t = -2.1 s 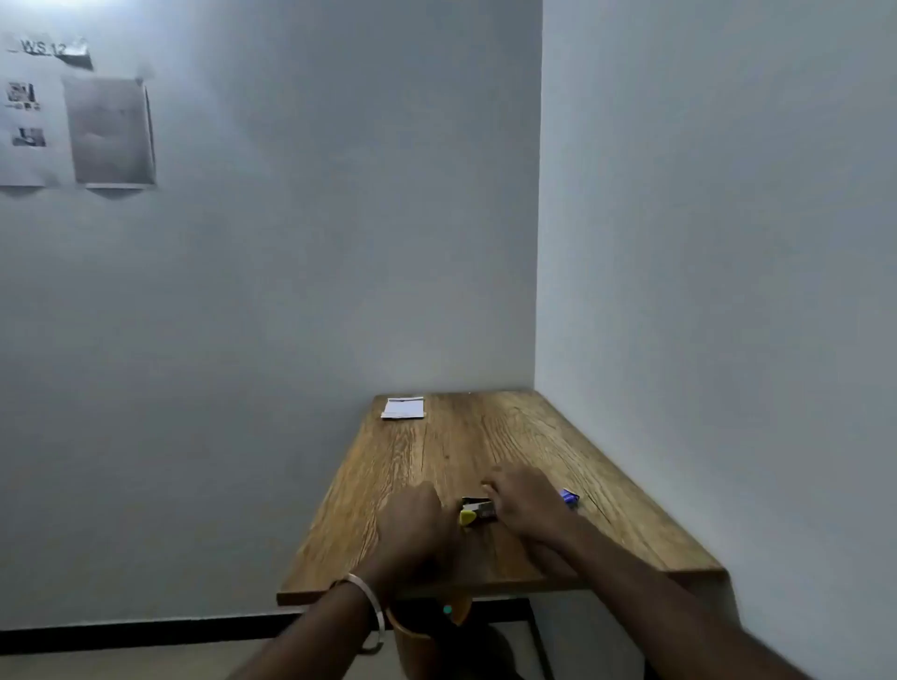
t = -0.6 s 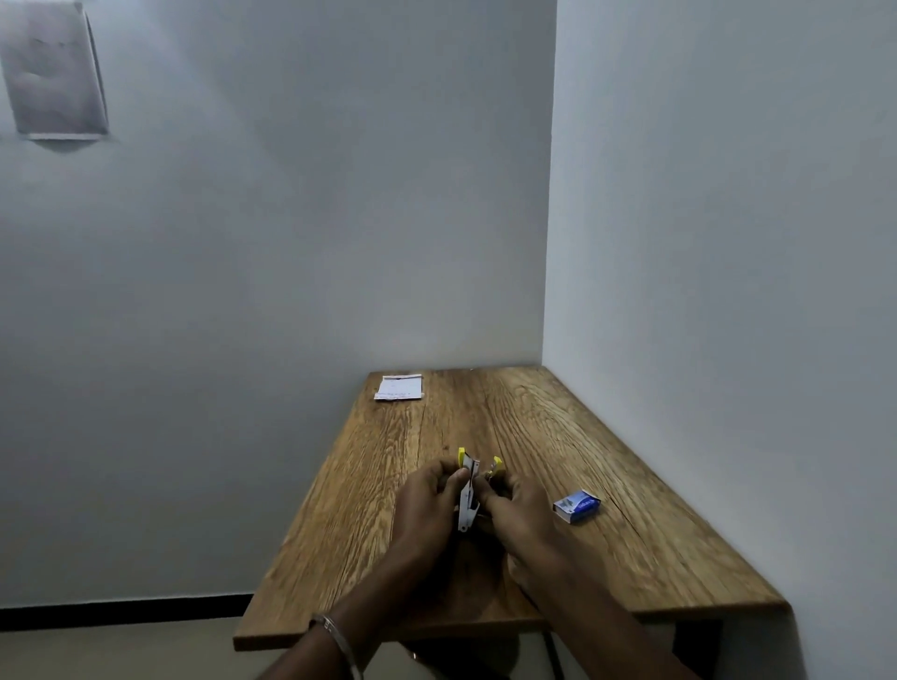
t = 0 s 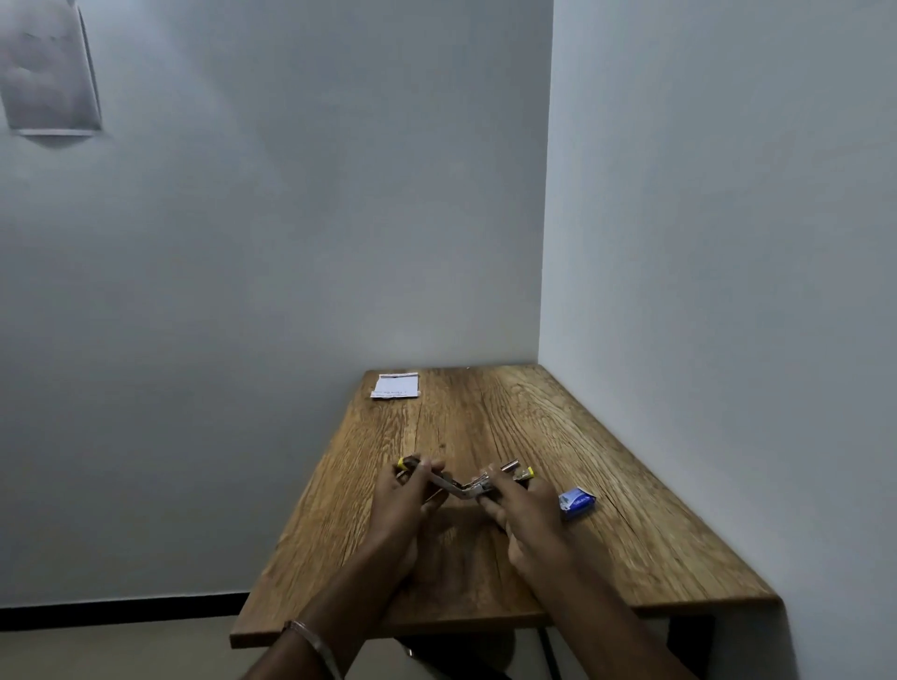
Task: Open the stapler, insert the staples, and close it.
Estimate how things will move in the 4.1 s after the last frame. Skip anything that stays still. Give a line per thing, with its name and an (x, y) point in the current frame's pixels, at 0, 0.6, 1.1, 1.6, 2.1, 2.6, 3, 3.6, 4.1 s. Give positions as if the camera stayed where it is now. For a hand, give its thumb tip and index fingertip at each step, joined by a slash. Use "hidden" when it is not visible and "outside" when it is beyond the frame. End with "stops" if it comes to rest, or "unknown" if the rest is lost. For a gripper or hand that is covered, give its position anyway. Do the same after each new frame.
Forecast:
yellow and metal stapler: (467, 488) (457, 494) (457, 497) (450, 504) (440, 498) (452, 501) stops
left hand: (427, 463)/(427, 459) (446, 506)/(449, 492) (458, 498)/(459, 492) (457, 497)/(457, 493) (454, 497)/(457, 488) (458, 500)/(454, 492) stops
right hand: (487, 470)/(490, 475) (497, 469)/(507, 458) (478, 476)/(488, 456) (482, 494)/(473, 484) (458, 491)/(440, 477) (502, 479)/(489, 458) (496, 497)/(475, 490) (486, 491)/(466, 487) (502, 478)/(499, 460)

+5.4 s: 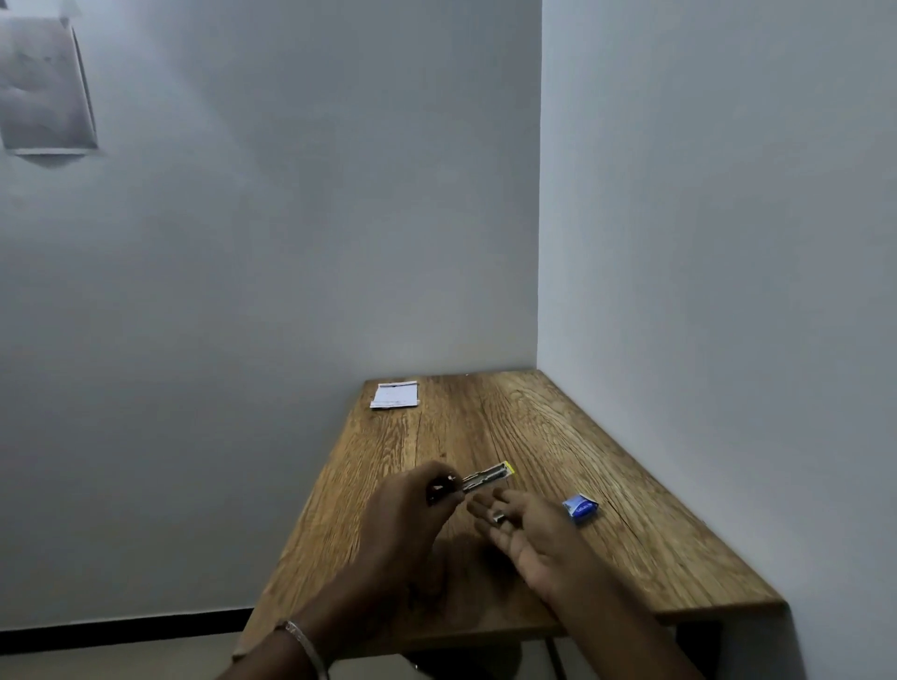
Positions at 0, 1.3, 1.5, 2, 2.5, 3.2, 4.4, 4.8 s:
yellow and metal stapler: (462, 484) (451, 512) (437, 518) stops
blue staple box: (580, 509) (571, 511) (566, 518) (520, 535) stops
short dark staple strip: (499, 519) hidden hidden (579, 479) stops
silver staple strip: hidden hidden hidden hidden hidden hidden (552, 509) (542, 491)
left hand: (462, 494)/(462, 478) (458, 524)/(449, 488) (452, 502)/(442, 489) (498, 535)/(494, 506) (511, 537)/(507, 509) (512, 541)/(507, 513) (514, 539)/(507, 513) (498, 512)/(498, 502)
right hand: (497, 517)/(480, 496) (571, 519)/(558, 488) (562, 521)/(550, 507) (518, 541)/(507, 520) (540, 537)/(525, 505) (540, 525)/(541, 519) (549, 508)/(545, 505) (541, 493)/(531, 486)

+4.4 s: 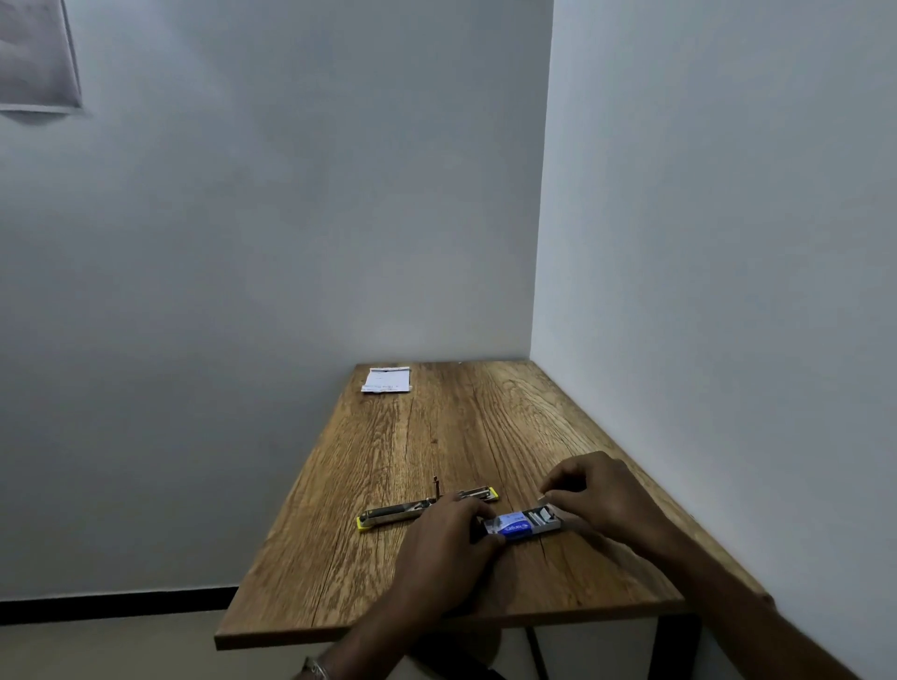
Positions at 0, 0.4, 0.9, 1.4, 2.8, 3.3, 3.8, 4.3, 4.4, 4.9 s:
silver staple strip: (544, 499) (535, 480) (463, 458) (451, 493) (452, 497) hidden hidden hidden hidden hidden
left hand: (505, 527)/(499, 501) (491, 500)/(491, 490) (415, 481)/(418, 476) (420, 495)/(418, 479) (422, 496)/(422, 488) stops
right hand: (541, 498)/(538, 494) (534, 483)/(524, 475) (466, 465)/(460, 454) (457, 491)/(453, 487) (465, 498)/(456, 488) (479, 497)/(467, 491) (488, 471)/(479, 463) (454, 485)/(445, 475) (461, 488)/(455, 482) (482, 476)/(474, 453)

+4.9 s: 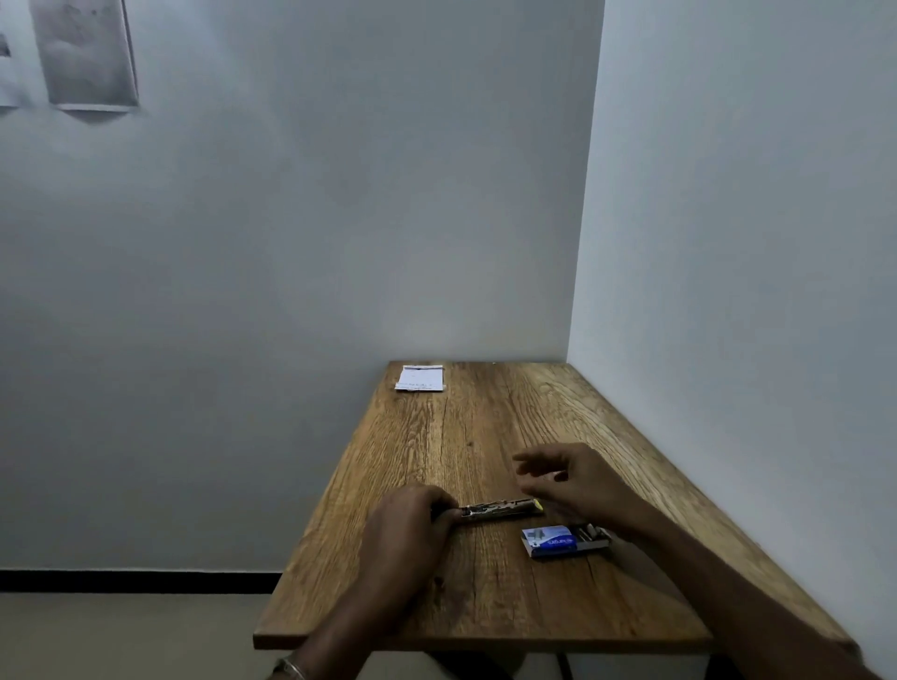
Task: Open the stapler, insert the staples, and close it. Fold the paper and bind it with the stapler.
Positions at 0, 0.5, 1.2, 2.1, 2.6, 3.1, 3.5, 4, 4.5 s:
yellow and metal stapler: (468, 513) (466, 513) (515, 485) (519, 472) (526, 476) (507, 458) (519, 448) (544, 476) (546, 483)
left hand: (461, 500)/(459, 493) (421, 520)/(415, 499) (530, 479)/(525, 469) (540, 489)/(522, 468) (540, 492)/(524, 477) (525, 451)/(514, 437) (531, 459)/(527, 442) (479, 459)/(482, 465) (470, 455)/(475, 458)
right hand: (523, 485)/(514, 460) (530, 510)/(522, 499) (533, 505)/(519, 492) (539, 471)/(528, 446) (534, 480)/(530, 464) (536, 467)/(530, 438) (537, 474)/(526, 454) (555, 479)/(553, 460) (553, 463)/(552, 447)

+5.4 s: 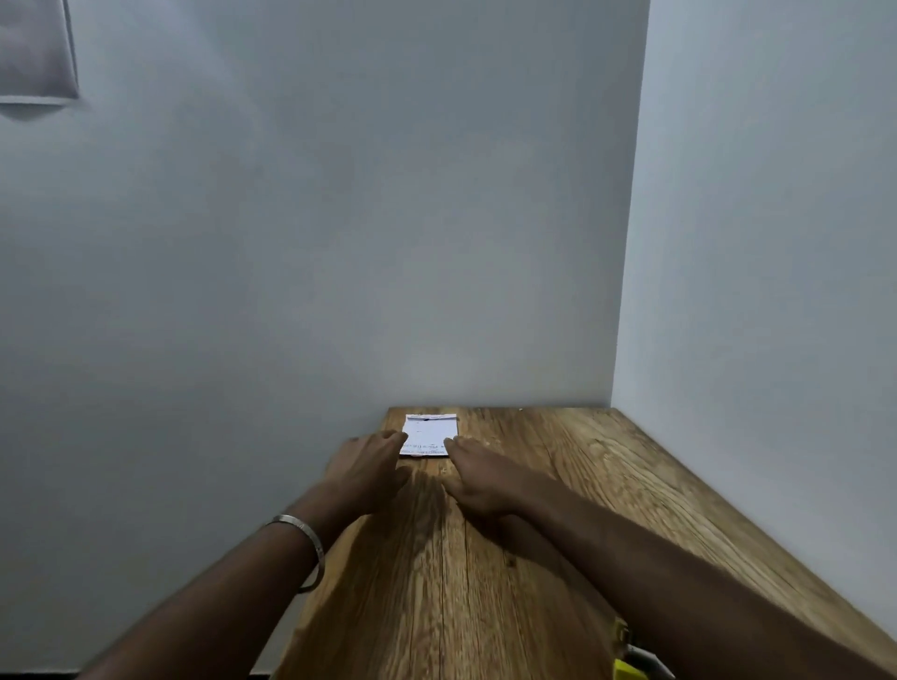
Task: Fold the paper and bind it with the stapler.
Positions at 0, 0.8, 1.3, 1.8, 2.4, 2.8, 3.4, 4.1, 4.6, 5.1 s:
white paper with writing: (429, 435) (430, 445) (433, 516) (446, 657) (437, 663) (441, 669) (436, 659) (429, 650) (428, 649) (421, 662)
left hand: (411, 466)/(404, 436) (419, 476)/(404, 486) (403, 544)/(376, 567) outside/(418, 673) outside outside outside/(385, 679) outside outside (364, 678)/outside
right hand: (442, 475)/(449, 435) (442, 486)/(452, 488) (455, 564)/(481, 589) outside outside outside (492, 673)/(495, 655) outside outside outside/(457, 670)

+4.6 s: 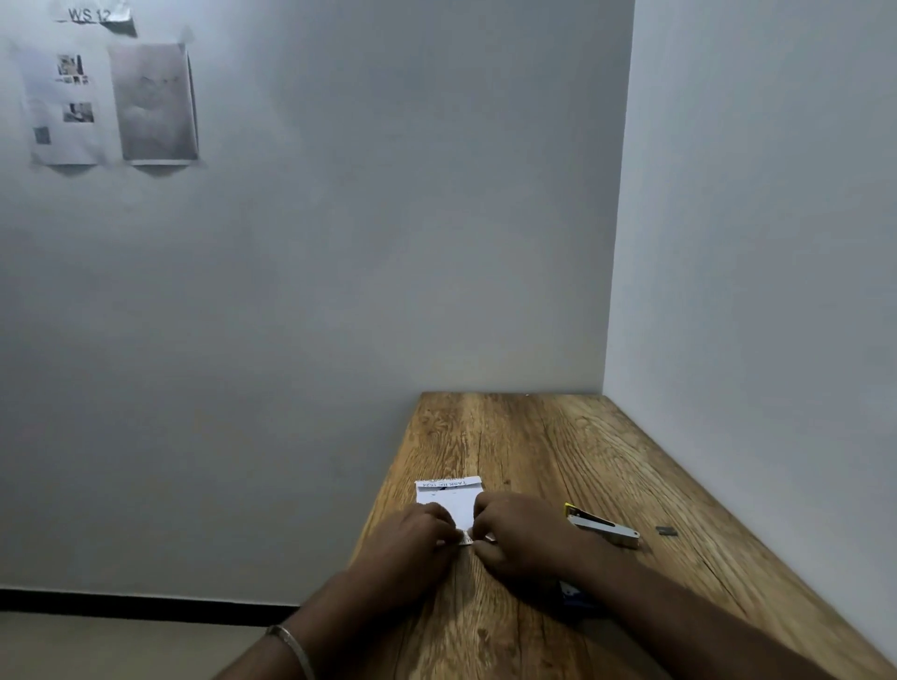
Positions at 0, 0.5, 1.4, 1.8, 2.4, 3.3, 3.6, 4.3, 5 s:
yellow and metal stapler: (601, 527) (601, 527) (601, 527) (585, 520) (530, 519) (532, 505) stops
white paper with writing: (451, 508) (448, 512) (453, 504) (459, 506) (464, 487) (469, 480) (477, 485) stops
left hand: (457, 538)/(468, 529) (417, 515)/(417, 524) (445, 536)/(435, 535) (448, 526)/(441, 528) (455, 500)/(451, 500) (463, 494)/(457, 490) (478, 493)/(476, 488) stops
right hand: (473, 536)/(474, 533) (464, 529)/(467, 520) (477, 525)/(472, 514) (564, 534)/(571, 514) (503, 481)/(500, 516) (506, 465)/(495, 498) stops

